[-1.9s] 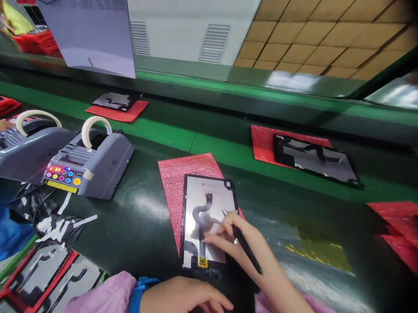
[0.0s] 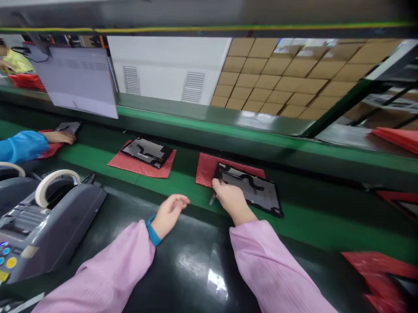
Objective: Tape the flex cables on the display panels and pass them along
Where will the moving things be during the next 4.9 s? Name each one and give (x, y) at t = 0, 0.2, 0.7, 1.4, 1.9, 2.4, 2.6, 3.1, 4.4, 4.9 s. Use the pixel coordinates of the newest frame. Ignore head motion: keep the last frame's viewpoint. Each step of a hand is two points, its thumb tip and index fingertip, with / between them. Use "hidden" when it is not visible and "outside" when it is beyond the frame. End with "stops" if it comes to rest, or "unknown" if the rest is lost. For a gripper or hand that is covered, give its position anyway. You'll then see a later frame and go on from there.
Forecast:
display panel with flex cable: (248, 188) (242, 195) (211, 289) (174, 277) (174, 277) (177, 274) stops
red bubble wrap sleeve: (229, 175) (206, 193) outside outside stops
black tweezers: (214, 195) (231, 222) outside outside outside outside outside outside outside outside
left hand: (185, 197)/(187, 200) (172, 213)/(192, 223) (176, 303)/(176, 280) outside/(89, 293) (5, 278)/(6, 307) outside outside outside outside outside
right hand: (209, 191)/(210, 183) (224, 212)/(216, 204) outside (277, 294)/(281, 303) (280, 302)/outside unknown

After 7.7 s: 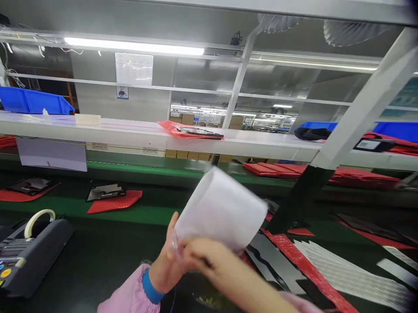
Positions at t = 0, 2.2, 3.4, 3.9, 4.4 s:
black tweezers: (206, 261) (222, 300) hidden hidden hidden
clear plastic bag with white paper: (221, 213) (142, 286) (126, 280) (122, 282) (103, 270)
left hand: (171, 246)/(178, 215) outside/(141, 278) (89, 301)/(110, 286) (89, 304)/(112, 287) outside/(95, 269)
right hand: (187, 250)/(189, 267) (156, 280)/(156, 283) unknown

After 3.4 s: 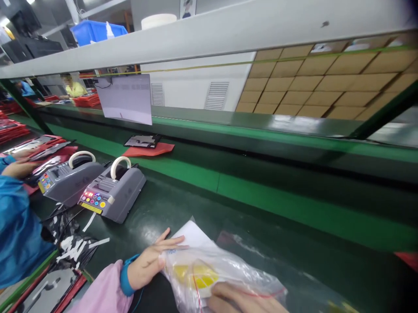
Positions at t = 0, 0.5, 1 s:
clear plastic bag with white paper: (216, 270) (209, 271) (183, 240)
left hand: (166, 261)/(186, 252) (167, 265)/(188, 255) (148, 271)/(166, 224)

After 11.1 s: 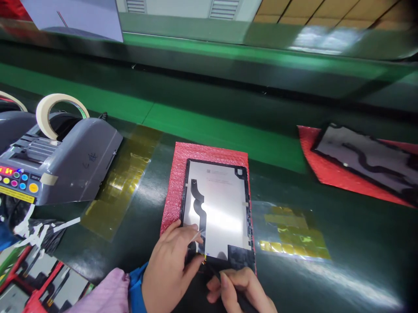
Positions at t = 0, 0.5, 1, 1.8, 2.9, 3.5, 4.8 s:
black tweezers: hidden hidden (309, 266) (210, 199) (312, 228) (225, 183) (214, 191)
white tape strip: hidden (236, 309) (239, 273) (174, 214) (233, 219) (195, 198) (192, 198)
left hand: (194, 252)/(201, 240) outside/(233, 308) (213, 262)/(207, 242) (204, 240)/(203, 235) (200, 225)/(202, 221) (183, 211)/(194, 207) (181, 229)/(194, 216)

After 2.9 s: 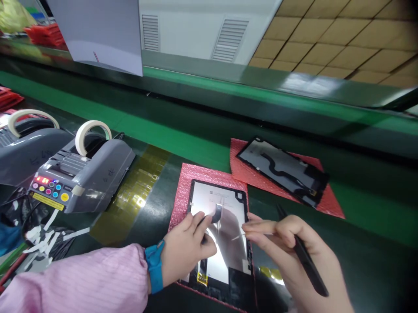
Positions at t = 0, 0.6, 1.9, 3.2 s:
display panel with flex cable: (217, 242) (217, 242) (217, 242) (216, 227)
red bubble wrap sleeve: (208, 233) (208, 233) (208, 233) (210, 220)
display panel with flex cable: (283, 170) (283, 170) (283, 170) (214, 136)
red bubble wrap sleeve: (284, 177) (284, 177) (284, 177) (202, 142)
black tweezers: (302, 252) (228, 206) (217, 212) (241, 156)
white tape strip: (238, 236) (202, 218) (199, 218) hidden
left hand: (203, 244)/(205, 241) (188, 228)/(198, 225) (185, 247)/(198, 235) (192, 284)/(219, 247)
right hand: (250, 228)/(287, 249) (205, 208)/(226, 211) (191, 219)/(213, 217) (239, 158)/(235, 158)

